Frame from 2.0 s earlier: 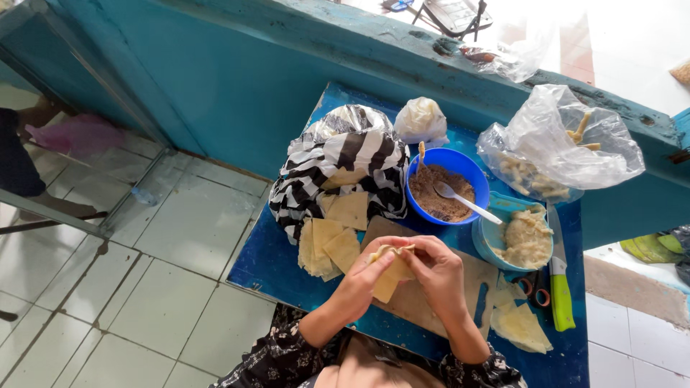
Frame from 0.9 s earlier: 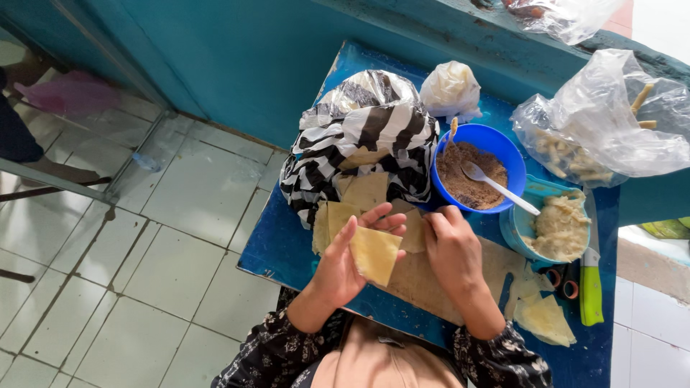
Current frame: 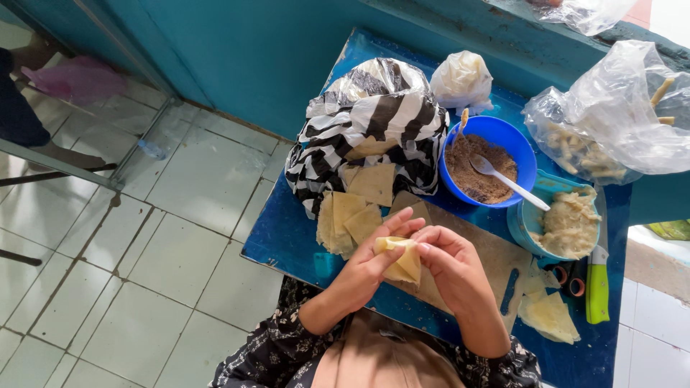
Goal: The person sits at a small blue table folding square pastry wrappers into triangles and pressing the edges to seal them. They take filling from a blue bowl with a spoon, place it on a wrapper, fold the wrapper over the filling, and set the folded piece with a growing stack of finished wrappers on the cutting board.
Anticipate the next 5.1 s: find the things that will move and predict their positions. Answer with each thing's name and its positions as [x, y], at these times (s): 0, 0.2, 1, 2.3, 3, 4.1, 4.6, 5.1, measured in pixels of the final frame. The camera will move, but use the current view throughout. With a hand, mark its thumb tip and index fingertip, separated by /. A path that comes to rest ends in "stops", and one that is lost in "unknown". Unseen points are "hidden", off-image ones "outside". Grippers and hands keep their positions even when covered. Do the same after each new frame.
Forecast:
small stack of pastry wrappers: [399, 259] [374, 249] [379, 257] [390, 246] [364, 253] [391, 242] [387, 250] [384, 256]
thin pale pastry wrapper: hidden [414, 232] [415, 251] hidden [411, 227] [411, 227] hidden hidden
thin pale pastry wrapper: hidden hidden hidden hidden [462, 238] [413, 247] hidden hidden
left hand: [399, 243]/[410, 210] [371, 229]/[386, 208] [399, 250]/[400, 242] [369, 226]/[407, 206] [362, 229]/[379, 216] [404, 243]/[400, 225] [352, 221]/[401, 204] [383, 239]/[401, 218]
right hand: [425, 246]/[420, 244] [445, 233]/[435, 228] [432, 252]/[430, 248] [390, 270]/[396, 257] [481, 243]/[471, 238] [425, 246]/[429, 243] [394, 269]/[403, 257] [438, 245]/[427, 244]

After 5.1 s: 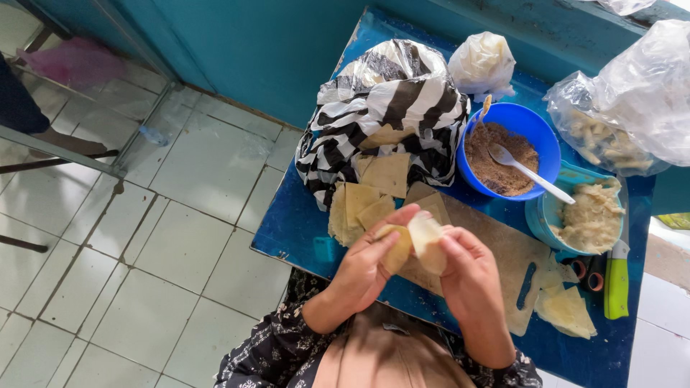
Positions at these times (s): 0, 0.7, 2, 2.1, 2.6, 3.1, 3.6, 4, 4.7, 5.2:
small stack of pastry wrappers: [394, 248] [388, 261] [393, 247] [394, 250] [404, 254] [408, 252] [412, 253] [418, 261] [413, 313] [395, 311]
thin pale pastry wrapper: [428, 240] [414, 268] hidden hidden hidden hidden hidden [420, 239] stops
left hand: [393, 231]/[411, 208] [408, 268]/[415, 252] [401, 265]/[412, 210] [399, 257]/[411, 211] [411, 272]/[405, 209] [404, 259]/[403, 239] [402, 259]/[404, 247] [405, 276]/[409, 258] [390, 312]/[397, 305] [390, 313]/[395, 308]
right hand: [449, 237]/[437, 235] [434, 270]/[433, 264] [409, 266]/[405, 265] [410, 267]/[406, 264] [421, 261]/[412, 257] [427, 265]/[429, 242] [432, 261]/[434, 245] [421, 273]/[421, 270] [433, 317]/[425, 312] [411, 319]/[404, 315]

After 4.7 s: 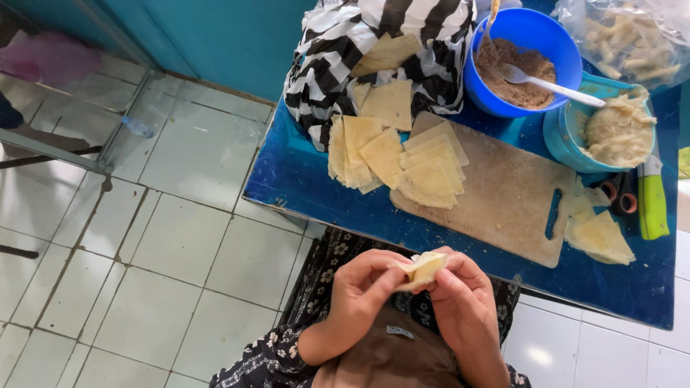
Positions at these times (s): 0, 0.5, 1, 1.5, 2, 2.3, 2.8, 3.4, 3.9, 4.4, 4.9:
small stack of pastry wrappers: [424, 271] [404, 270] [392, 262] [354, 135] [349, 167] stops
thin pale pastry wrapper: hidden hidden [414, 267] [473, 264] [411, 240] [423, 232] [423, 201] [432, 204] stops
left hand: [399, 272]/[406, 264] [399, 272]/[404, 267] [379, 251]/[384, 249] [352, 175]/[348, 161] [404, 233]/[417, 218] [414, 230]/[419, 196] [407, 201]/[404, 186] [384, 212]/[390, 199] [385, 213]/[389, 198] [410, 212]/[408, 194] [422, 220]/[421, 187]
right hand: [446, 273]/[436, 270] [421, 278]/[414, 275] [433, 267]/[426, 262] [513, 273]/[490, 253] [440, 259]/[442, 235] [439, 233]/[438, 227] [433, 208]/[443, 191] [575, 265]/[595, 231] [612, 205]/[593, 185] [512, 234]/[469, 202] [470, 230]/[439, 191]

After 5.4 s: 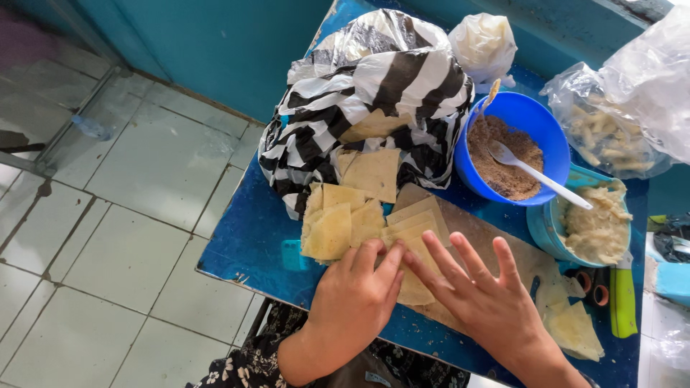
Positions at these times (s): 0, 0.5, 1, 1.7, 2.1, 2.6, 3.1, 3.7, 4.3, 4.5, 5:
thin pale pastry wrapper: [413, 282] [413, 282] [413, 282] [413, 282] [413, 282] [413, 282] [413, 282] [413, 282] [417, 267] [449, 289] [471, 295]
left hand: [401, 277]/[401, 243] [400, 282]/[408, 236] [402, 283]/[410, 238] [404, 282]/[411, 236] [404, 283]/[410, 238] [405, 283]/[412, 238] [403, 278]/[409, 233] [391, 256]/[398, 215] [386, 212]/[376, 207] [381, 212]/[372, 209] [421, 276]/[412, 268]
right hand: [454, 278]/[411, 253] [489, 264]/[457, 225] [474, 254]/[441, 219] [488, 243]/[458, 202] [470, 252]/[439, 203] [469, 249]/[435, 207] [494, 242]/[475, 201] [537, 277]/[535, 250] [432, 280]/[423, 259] [461, 302]/[456, 279] [520, 257]/[532, 248]

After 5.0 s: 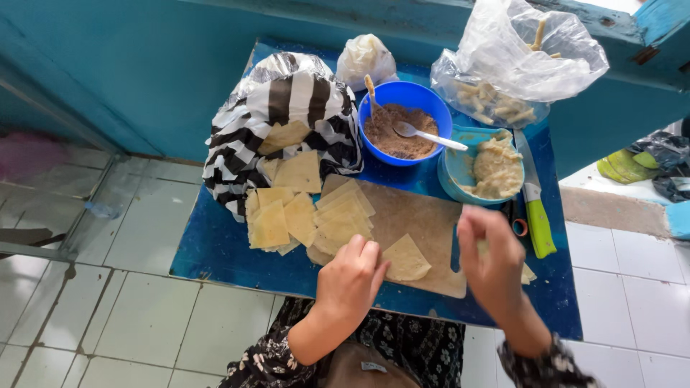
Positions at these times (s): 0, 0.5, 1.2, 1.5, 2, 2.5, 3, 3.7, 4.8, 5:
white plastic spoon: [429, 136] [429, 128] [427, 124] [431, 141] [470, 167] [442, 280] [429, 289] [422, 143] stops
left hand: [385, 264]/[374, 259] [400, 266]/[400, 257] [403, 276]/[406, 256] [403, 273]/[405, 255] [396, 268]/[398, 248] [392, 264]/[392, 244] [398, 262]/[398, 243] [407, 275]/[405, 266] [406, 290]/[413, 274] [400, 290]/[408, 275]
right hand: [461, 225]/[468, 213] [440, 121]/[438, 122] [438, 141]/[434, 137] [454, 132]/[444, 139] [529, 166]/[511, 171] [485, 307]/[474, 298] [446, 337]/[444, 329] [462, 176]/[470, 173] [425, 290]/[430, 280] [429, 300]/[426, 282]

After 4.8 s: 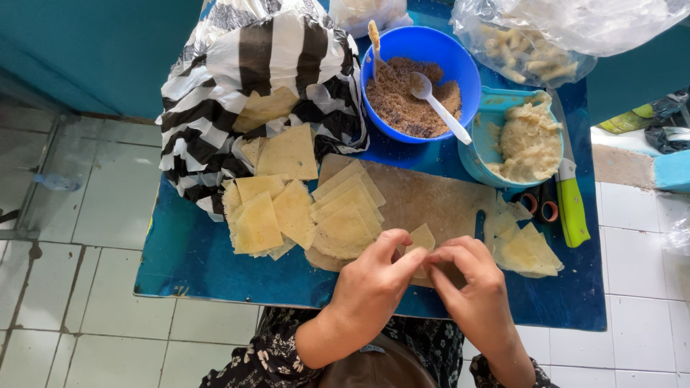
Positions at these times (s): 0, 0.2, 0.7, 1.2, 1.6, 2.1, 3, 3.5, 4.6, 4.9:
thin pale pastry wrapper: [344, 233] [344, 233] [344, 233] hidden hidden hidden hidden hidden [408, 249] [423, 249]
thin pale pastry wrapper: [422, 248] [421, 247] [419, 239] [419, 236] [418, 228] [421, 234] [420, 231] [590, 62] hidden hidden
left hand: [409, 269]/[418, 253] [402, 271]/[412, 256] [404, 257]/[405, 252] [397, 248]/[397, 243] [405, 231]/[397, 225] [409, 233]/[414, 222] [409, 239]/[412, 206] [347, 218]/[334, 177] [345, 216]/[346, 210] [404, 250]/[388, 239]
right hand: [429, 267]/[435, 257] [434, 279]/[432, 262] [424, 254]/[428, 248] [427, 249]/[432, 241] [420, 245]/[419, 235] [422, 242]/[425, 226] [424, 244]/[423, 220] [574, 90]/[593, 89] [458, 275]/[444, 253] [476, 194]/[482, 171]

